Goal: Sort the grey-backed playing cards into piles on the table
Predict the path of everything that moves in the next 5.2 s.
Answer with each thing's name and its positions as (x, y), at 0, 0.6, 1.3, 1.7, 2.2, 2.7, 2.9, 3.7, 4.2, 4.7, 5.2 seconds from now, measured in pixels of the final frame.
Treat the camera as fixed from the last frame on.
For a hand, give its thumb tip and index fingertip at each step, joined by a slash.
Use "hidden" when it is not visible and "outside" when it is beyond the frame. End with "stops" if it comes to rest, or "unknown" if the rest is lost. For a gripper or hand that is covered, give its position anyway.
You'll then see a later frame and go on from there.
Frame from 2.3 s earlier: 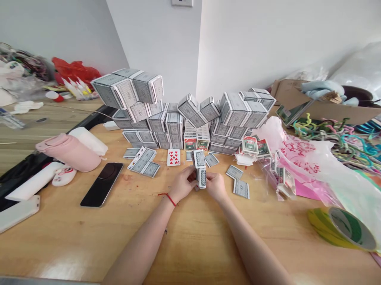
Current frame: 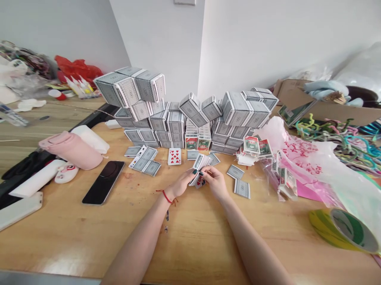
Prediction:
interlocked grey-backed card assembly: (199, 169) (197, 167) (204, 162) (205, 165) (201, 163) (199, 183) (198, 184) (192, 168) (190, 174) (195, 178) (196, 180)
grey-backed red-suit playing card: (201, 183) (201, 183) (201, 183) (201, 183) (201, 183) (202, 185) (202, 186) (204, 189) (214, 163) stops
left hand: (196, 173)/(204, 174) (195, 174)/(202, 171) (201, 177)/(199, 164) (198, 173)/(200, 174) (187, 171)/(192, 169) (188, 168)/(190, 158) (195, 173)/(196, 165) (184, 168)/(181, 159) (184, 165)/(186, 163) (190, 168)/(190, 171) (193, 169)/(190, 175)
right hand: (202, 173)/(202, 174) (203, 171)/(206, 172) (203, 171)/(201, 170) (203, 172)/(202, 171) (217, 165)/(205, 170) (207, 173)/(206, 168) (207, 171)/(205, 168) (202, 185)/(205, 178) (214, 167)/(214, 164) (218, 166)/(216, 162) (220, 166)/(222, 157)

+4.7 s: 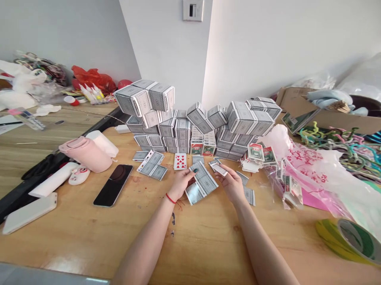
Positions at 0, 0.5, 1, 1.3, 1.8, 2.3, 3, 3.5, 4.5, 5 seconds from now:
interlocked grey-backed card assembly: (201, 183) (202, 185) (202, 186) (202, 186) (202, 188) (203, 188) (200, 189) stops
grey-backed red-suit playing card: (218, 168) (219, 169) (221, 168) (219, 168) (220, 170) (219, 171) (217, 173) (216, 177) stops
left hand: (197, 173)/(196, 176) (199, 174)/(197, 180) (201, 176)/(199, 181) (201, 176)/(199, 181) (201, 178)/(198, 183) (201, 177)/(200, 182) (200, 178)/(197, 184) (203, 180)/(200, 185) (201, 181)/(203, 181) (202, 181)/(204, 181)
right hand: (224, 172)/(221, 168) (226, 172)/(227, 162) (227, 171)/(231, 161) (225, 171)/(229, 161) (227, 172)/(228, 163) (225, 172)/(225, 163) (220, 174)/(222, 171) (217, 177)/(217, 175) (216, 176)/(217, 178) (216, 177)/(217, 178)

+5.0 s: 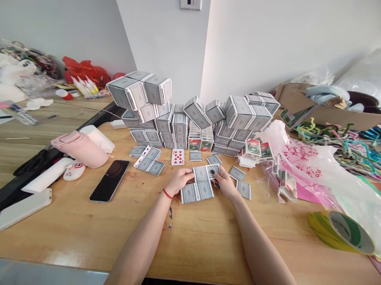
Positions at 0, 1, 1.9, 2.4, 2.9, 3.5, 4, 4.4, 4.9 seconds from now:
interlocked grey-backed card assembly: (198, 186) (198, 187) (200, 188) (198, 186) (200, 185) (202, 186) (201, 187) (204, 192) (211, 172)
grey-backed red-suit playing card: (212, 172) (210, 174) (208, 174) (201, 168) (202, 170) (202, 170) (203, 172) hidden hidden
left hand: (199, 176)/(201, 177) (199, 176)/(202, 177) (200, 179)/(202, 182) (201, 175)/(203, 176) (201, 175)/(205, 167) (203, 176)/(205, 171) (203, 178)/(203, 182) (205, 181)/(198, 188) (188, 165)/(196, 160)
right hand: (213, 172)/(214, 174) (209, 174)/(211, 176) (210, 173)/(208, 173) (206, 174)/(206, 164) (208, 173)/(205, 166) (208, 173)/(205, 171) (209, 172)/(214, 182) (211, 172)/(212, 181) (228, 164)/(226, 173)

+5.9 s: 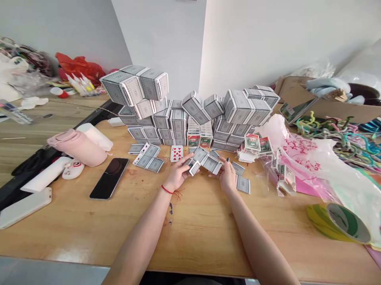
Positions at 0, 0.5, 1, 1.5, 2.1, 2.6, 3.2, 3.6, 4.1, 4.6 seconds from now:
interlocked grey-backed card assembly: (204, 162) (200, 186) (185, 166) (187, 168) (187, 165) (191, 168) stops
grey-backed ten of hearts card: (177, 154) (177, 154) (177, 154) (177, 154) (197, 154) (205, 162) (205, 166) (204, 168) stops
left hand: (191, 167)/(194, 155) (197, 175)/(201, 164) (182, 160)/(183, 154) (182, 160)/(183, 154) (180, 159)/(179, 151) (184, 161)/(185, 154) stops
right hand: (224, 162)/(219, 158) (213, 164)/(210, 164) (195, 162)/(193, 160) (187, 163)/(186, 164) (205, 156)/(203, 156) (216, 167)/(214, 167) (210, 169)/(207, 170) (209, 170)/(206, 171) (209, 170)/(206, 173) (210, 170)/(207, 174)

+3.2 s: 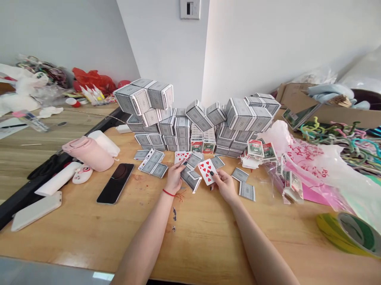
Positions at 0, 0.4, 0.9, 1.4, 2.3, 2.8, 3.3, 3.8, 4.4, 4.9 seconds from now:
interlocked grey-backed card assembly: (192, 172) (192, 172) (193, 172) (193, 172) (195, 173) (195, 174) (196, 179) (197, 182) (201, 183) (202, 183)
grey-backed ten of hearts card: (208, 172) (207, 173) (208, 174) (209, 174) (211, 173) (209, 176) (211, 179) stops
left hand: (186, 165)/(186, 159) (186, 165)/(186, 160) (186, 165)/(187, 159) (187, 165)/(187, 159) (189, 166)/(189, 160) (189, 167)/(190, 161) (191, 169)/(192, 164) (192, 171)/(194, 165) (195, 173)/(196, 167) (196, 174)/(198, 168)
right hand: (213, 174)/(210, 175) (213, 176)/(209, 176) (212, 176)/(209, 178) (213, 176)/(210, 179) (214, 174)/(210, 175) (212, 175)/(213, 182) (213, 178)/(215, 184) (212, 176)/(213, 183) (212, 176)/(210, 180) (212, 176)/(209, 178)

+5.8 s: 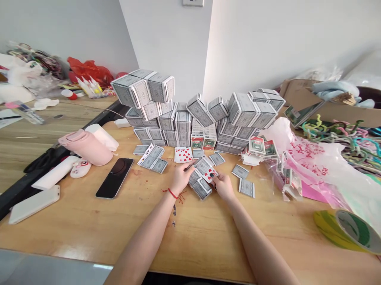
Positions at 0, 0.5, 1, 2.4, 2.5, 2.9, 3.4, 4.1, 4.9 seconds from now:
left hand: (195, 167)/(197, 161) (196, 169)/(198, 163) (196, 168)/(199, 163) (205, 177)/(201, 167) (203, 176)/(201, 167) (204, 173)/(203, 167) (201, 171)/(204, 165) (199, 168)/(201, 164) (197, 166)/(200, 161)
right hand: (211, 176)/(214, 182) (212, 176)/(215, 183) (211, 176)/(213, 183) (209, 174)/(209, 180) (206, 176)/(208, 179) (209, 173)/(211, 179) (215, 167)/(211, 174) (212, 172)/(213, 172) (213, 170)/(213, 169)

